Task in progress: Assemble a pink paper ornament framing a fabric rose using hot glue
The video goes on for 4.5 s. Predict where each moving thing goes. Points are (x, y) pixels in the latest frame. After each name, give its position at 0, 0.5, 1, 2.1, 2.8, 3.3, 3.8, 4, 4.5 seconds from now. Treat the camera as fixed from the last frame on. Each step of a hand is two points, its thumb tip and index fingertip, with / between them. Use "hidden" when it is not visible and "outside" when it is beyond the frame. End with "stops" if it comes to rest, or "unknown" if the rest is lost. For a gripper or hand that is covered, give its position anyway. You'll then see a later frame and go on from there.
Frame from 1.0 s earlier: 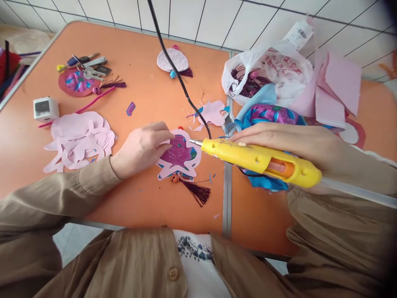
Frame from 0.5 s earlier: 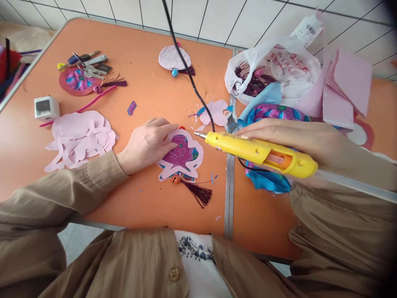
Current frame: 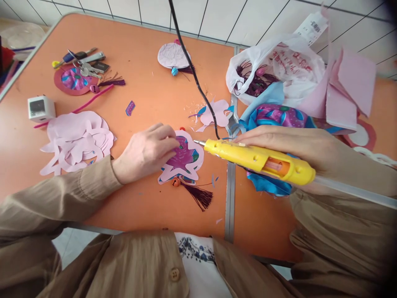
yellow hot glue gun: (259, 160) (256, 172) (250, 177) (231, 175) (229, 172) (228, 171) (231, 169) (229, 170) (238, 169)
pink-framed fabric rose ornament with tassel: (181, 156) (180, 155) (179, 150) stops
left hand: (176, 149)/(178, 148) (165, 176)/(170, 176) (170, 169)/(165, 176) (169, 161)/(160, 168) (170, 160)/(161, 169) (169, 160)/(162, 169) stops
right hand: (254, 165)/(233, 150) (260, 180)/(227, 161) (251, 180)/(224, 167) (230, 179)/(219, 174) unknown

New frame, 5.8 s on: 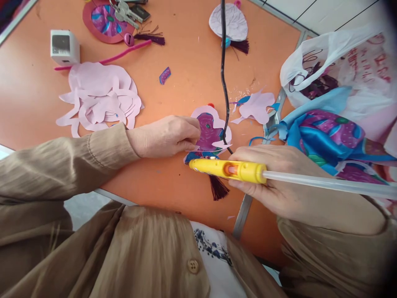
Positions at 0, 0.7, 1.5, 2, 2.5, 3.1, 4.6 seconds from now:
yellow hot glue gun: (228, 169) (250, 163) (232, 169) (230, 170) (234, 168) (238, 164) hidden
right hand: (228, 173)/(238, 177) (241, 172)/(251, 176) (232, 173)/(239, 174) (232, 174)/(240, 175) unknown

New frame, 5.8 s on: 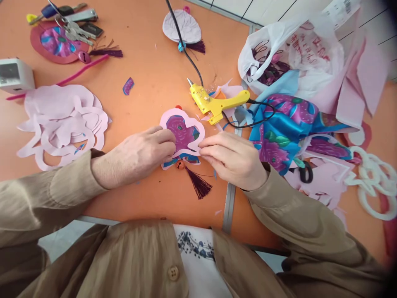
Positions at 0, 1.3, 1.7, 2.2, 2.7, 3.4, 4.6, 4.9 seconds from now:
left hand: (169, 153)/(169, 156) (170, 154)/(173, 158) (171, 155)/(171, 161) (168, 154)/(171, 160) (170, 163)/(171, 163) (170, 165)/(170, 166) (168, 164)/(176, 161) (166, 166)/(176, 163)
right hand: (202, 152)/(199, 157) (211, 156)/(197, 160) (210, 157)/(194, 162) (207, 159)/(191, 164) (193, 166)/(187, 163) (200, 163)/(192, 166) (194, 169)/(186, 159) (195, 169)/(185, 160)

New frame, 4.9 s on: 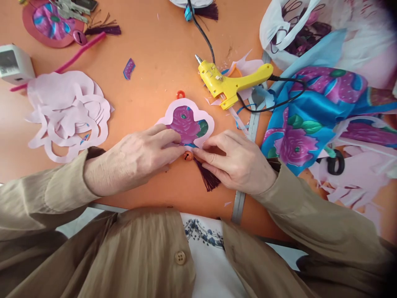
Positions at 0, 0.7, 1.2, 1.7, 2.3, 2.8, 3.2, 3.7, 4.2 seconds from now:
pink-framed fabric rose ornament with tassel: (186, 126) (181, 128) (182, 131) (184, 134) stops
left hand: (171, 156)/(182, 153) (164, 157)/(175, 144) (163, 152)/(167, 137) (164, 152)/(169, 143) (164, 150)/(167, 148) (170, 159)/(172, 160) (168, 157)/(164, 165) (168, 153)/(169, 160) (168, 156)/(166, 165)
right hand: (202, 159)/(192, 149) (195, 170)/(183, 152) (181, 183)/(170, 162) (182, 181)/(171, 166) (183, 178)/(169, 172) (201, 158)/(188, 151) (194, 163)/(185, 154) (187, 171)/(174, 164) (184, 172)/(176, 167)

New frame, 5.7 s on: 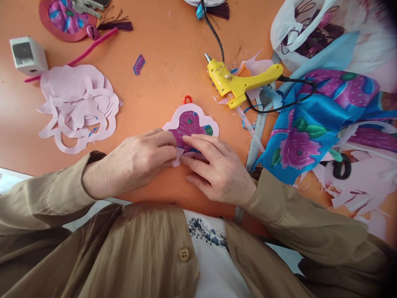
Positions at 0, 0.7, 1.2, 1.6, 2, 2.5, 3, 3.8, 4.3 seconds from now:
left hand: (172, 158)/(171, 164) (181, 155)/(172, 160) (178, 157)/(176, 160) (176, 158)/(179, 160) (178, 160)/(185, 157) (177, 160)/(185, 155) stops
right hand: (188, 172)/(181, 160) (206, 158)/(193, 158) (202, 157)/(193, 147) (208, 156)/(192, 157) (206, 154)/(192, 156) (209, 154)/(197, 158) (226, 156)/(206, 157) (215, 150)/(209, 156) (216, 151)/(204, 154)

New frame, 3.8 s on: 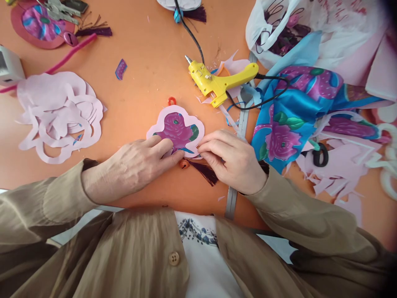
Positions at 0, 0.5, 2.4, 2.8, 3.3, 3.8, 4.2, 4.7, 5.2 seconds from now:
pink-framed fabric rose ornament with tassel: (176, 132) (175, 133) (175, 134) (176, 133) (177, 134) (176, 133) (176, 134) (177, 133) (183, 142)
left hand: (162, 159)/(177, 156) (164, 159)/(176, 157) (149, 166)/(163, 163) (156, 170)/(166, 163) (155, 171)/(170, 161) (157, 178)/(171, 162) (152, 175)/(168, 163) (155, 174)/(176, 160) (176, 162)/(192, 157)
right hand: (202, 149)/(197, 156) (202, 150)/(192, 154) (199, 158)/(187, 157) (198, 158)/(187, 156) (198, 158)/(187, 159) (198, 158)/(186, 158) (197, 159)/(186, 158) (213, 150)/(191, 147) (207, 153)/(196, 155)

